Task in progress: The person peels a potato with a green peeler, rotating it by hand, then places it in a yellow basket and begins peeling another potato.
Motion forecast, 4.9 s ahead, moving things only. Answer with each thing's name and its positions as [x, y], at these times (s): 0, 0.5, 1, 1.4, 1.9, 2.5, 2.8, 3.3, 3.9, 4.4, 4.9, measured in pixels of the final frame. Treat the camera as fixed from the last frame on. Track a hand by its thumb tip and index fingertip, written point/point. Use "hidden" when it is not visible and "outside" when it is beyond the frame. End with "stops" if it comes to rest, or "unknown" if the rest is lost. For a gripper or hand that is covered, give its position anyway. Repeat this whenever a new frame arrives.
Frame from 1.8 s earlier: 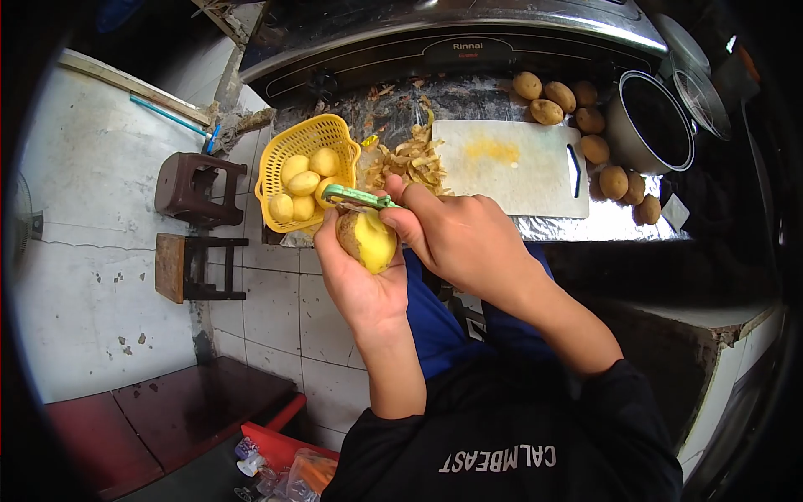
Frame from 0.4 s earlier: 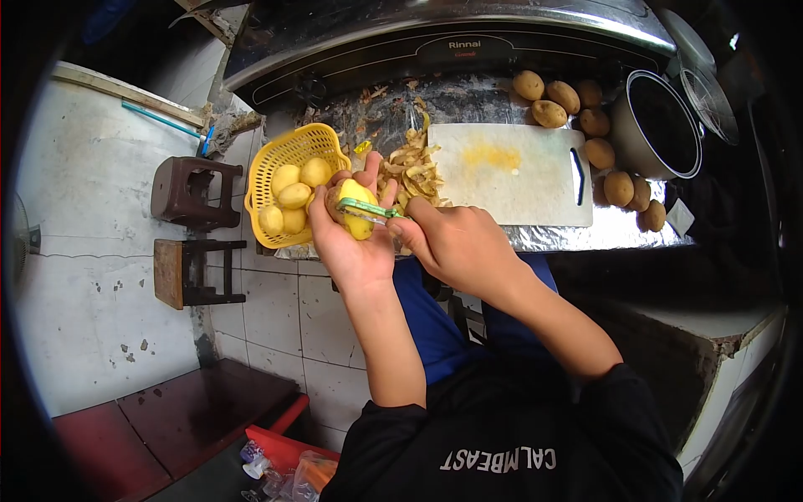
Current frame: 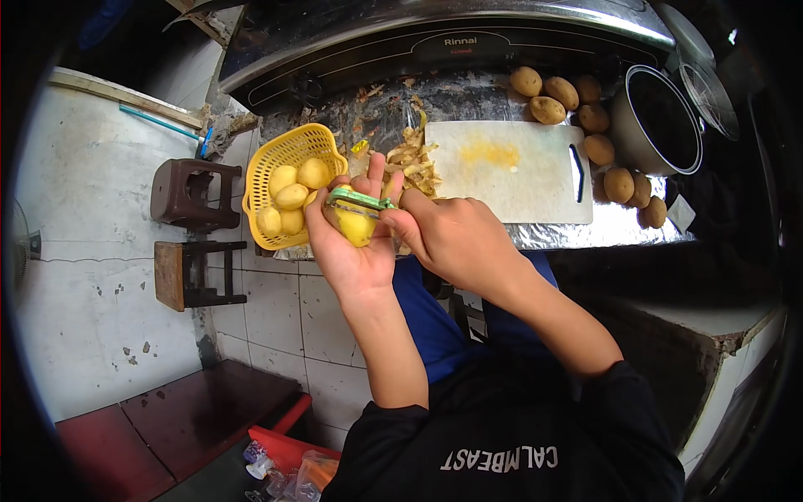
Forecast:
partly peeled yellow potato: [354, 216] [367, 231] [352, 214] [355, 217] [349, 214] [385, 269] [380, 271] [378, 290] [375, 241] [361, 218] [378, 216]
green vegetable peeler: [376, 205] [378, 168] [413, 143] [409, 160] [424, 148] [403, 221] [415, 287] [399, 289] [391, 200] [391, 169] [402, 150]
left hand: [319, 192]/[345, 176] [334, 203]/[359, 193] [318, 192]/[348, 175] [323, 191]/[353, 185] [310, 201]/[333, 173] [339, 260]/[403, 227] [336, 273]/[372, 224] [335, 291]/[371, 242] [333, 229]/[379, 195] [327, 208]/[354, 177] [357, 191]/[383, 185]
right hand: [390, 219]/[413, 216] [387, 189]/[411, 184] [400, 187]/[420, 160] [404, 200]/[404, 189] [404, 196]/[408, 174] [425, 274]/[401, 226] [437, 315]/[444, 288] [421, 318]/[443, 299] [407, 230]/[432, 224] [416, 188]/[409, 154] [415, 176]/[417, 150]

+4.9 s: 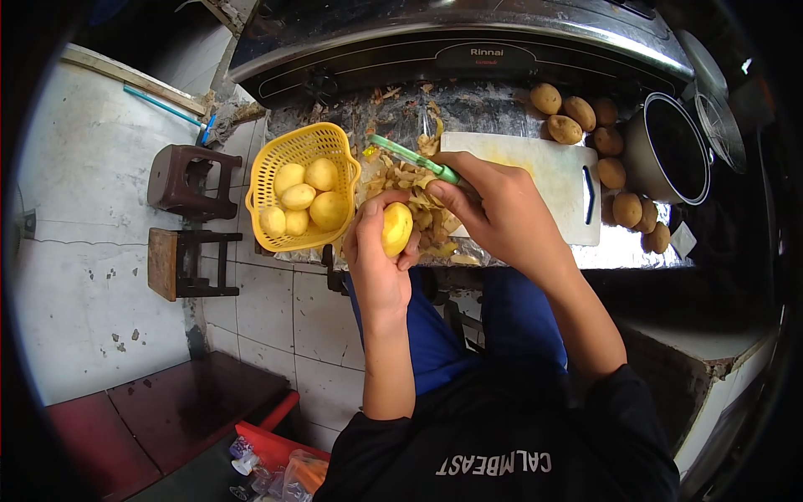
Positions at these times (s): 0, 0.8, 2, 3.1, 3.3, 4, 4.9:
partly peeled yellow potato: [394, 228] [389, 249] [373, 230] [365, 240] [356, 242] [355, 248] [332, 285]
green vegetable peeler: [428, 164] [410, 226] [401, 233] [419, 175] [424, 179] [431, 175] [389, 280]
left hand: [375, 202]/[401, 196] [351, 224]/[392, 211] [395, 247]/[366, 192] [381, 240]/[355, 193] [359, 237]/[348, 202] [326, 232]/[345, 210] [327, 299]/[311, 253]
right hand: [439, 193]/[443, 166] [425, 254]/[442, 241] [421, 248]/[448, 239] [432, 195]/[447, 180] [438, 201]/[453, 183] [439, 191]/[453, 194] [402, 308]/[427, 303]

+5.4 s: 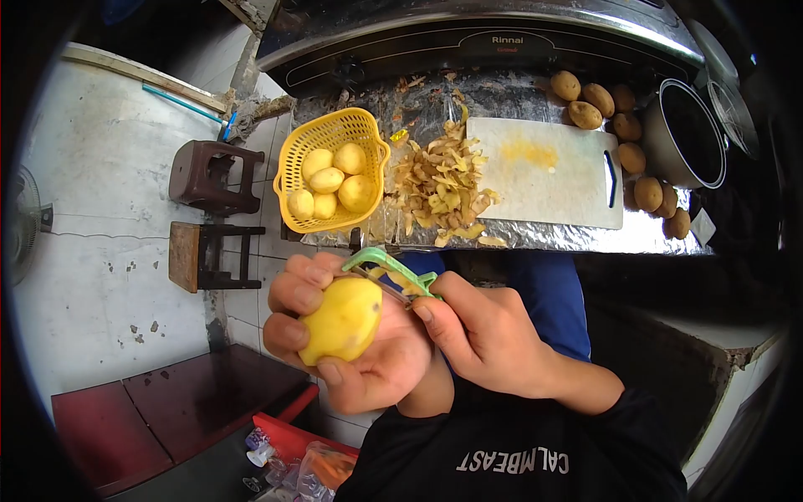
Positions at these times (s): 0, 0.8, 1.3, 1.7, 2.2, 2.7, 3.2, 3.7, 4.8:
partly peeled yellow potato: [340, 320] [351, 275] [401, 251] [401, 230] [445, 225] [423, 251] [425, 261] [412, 280] [406, 296]
green vegetable peeler: [409, 281] [421, 215] [473, 151] [447, 154] [476, 178] [449, 224] [455, 288] [441, 288] [430, 288]
left hand: [316, 365]/[289, 318] [302, 295]/[306, 256] [359, 242]/[401, 207] [368, 246]/[387, 195] [387, 262]/[404, 189] [375, 236]/[418, 199] [381, 251]/[423, 211] [360, 262]/[410, 223] [355, 276]/[392, 245]
right hand: [416, 313]/[434, 310] [403, 268]/[418, 250] [449, 207]/[456, 207] [455, 193]/[465, 174] [457, 230]/[462, 215] [466, 263]/[480, 234] [482, 308]/[485, 272] [467, 310]/[472, 273] [456, 303]/[468, 274]

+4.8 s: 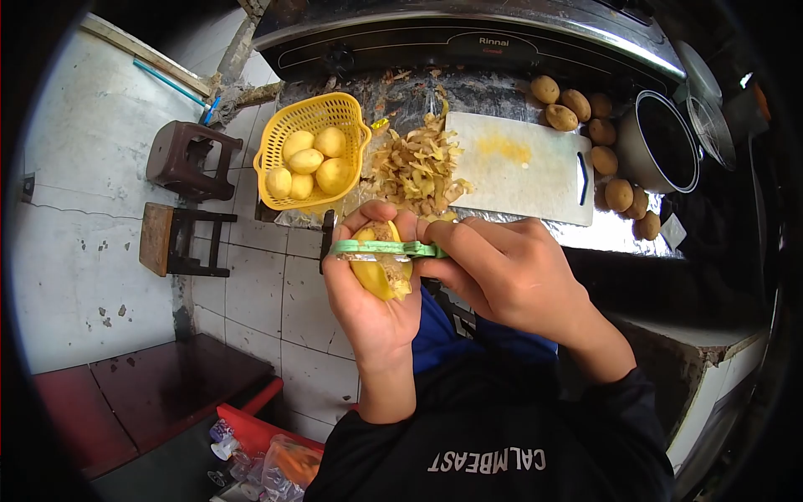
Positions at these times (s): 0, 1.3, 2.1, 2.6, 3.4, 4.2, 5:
partly peeled yellow potato: [380, 260] [397, 157] [397, 175] [401, 176] [383, 185] [387, 219] [398, 237]
green vegetable peeler: [404, 251] [430, 120] [413, 176] [427, 116] [418, 149] [425, 213] [410, 203]
left hand: [331, 238]/[370, 208] [360, 141]/[399, 118] [357, 148]/[412, 140] [362, 148]/[405, 132] [335, 165]/[387, 160] [421, 224]/[399, 185] [445, 218]/[410, 192]
right hand: [429, 267]/[441, 239] [437, 140]/[445, 141] [433, 192]/[455, 182] [437, 147]/[448, 134] [427, 170]/[439, 162] [441, 231]/[457, 219] [431, 222]/[451, 208]

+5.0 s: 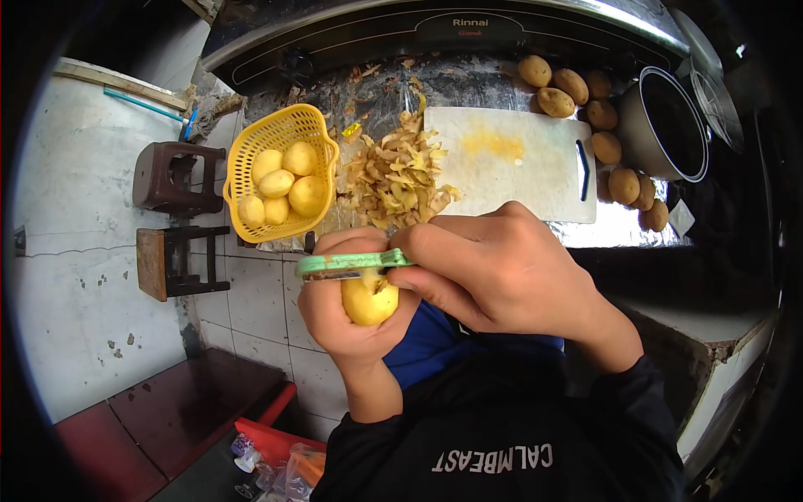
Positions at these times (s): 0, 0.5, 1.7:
partly peeled yellow potato: [370, 295] [366, 271] [371, 233]
green vegetable peeler: [376, 261] [407, 193] [404, 156]
left hand: [424, 261]/[378, 242] [403, 244]/[364, 208] [384, 222]/[381, 176]
right hand: [404, 283]/[428, 260] [414, 235]/[443, 223] [416, 182]/[422, 163]

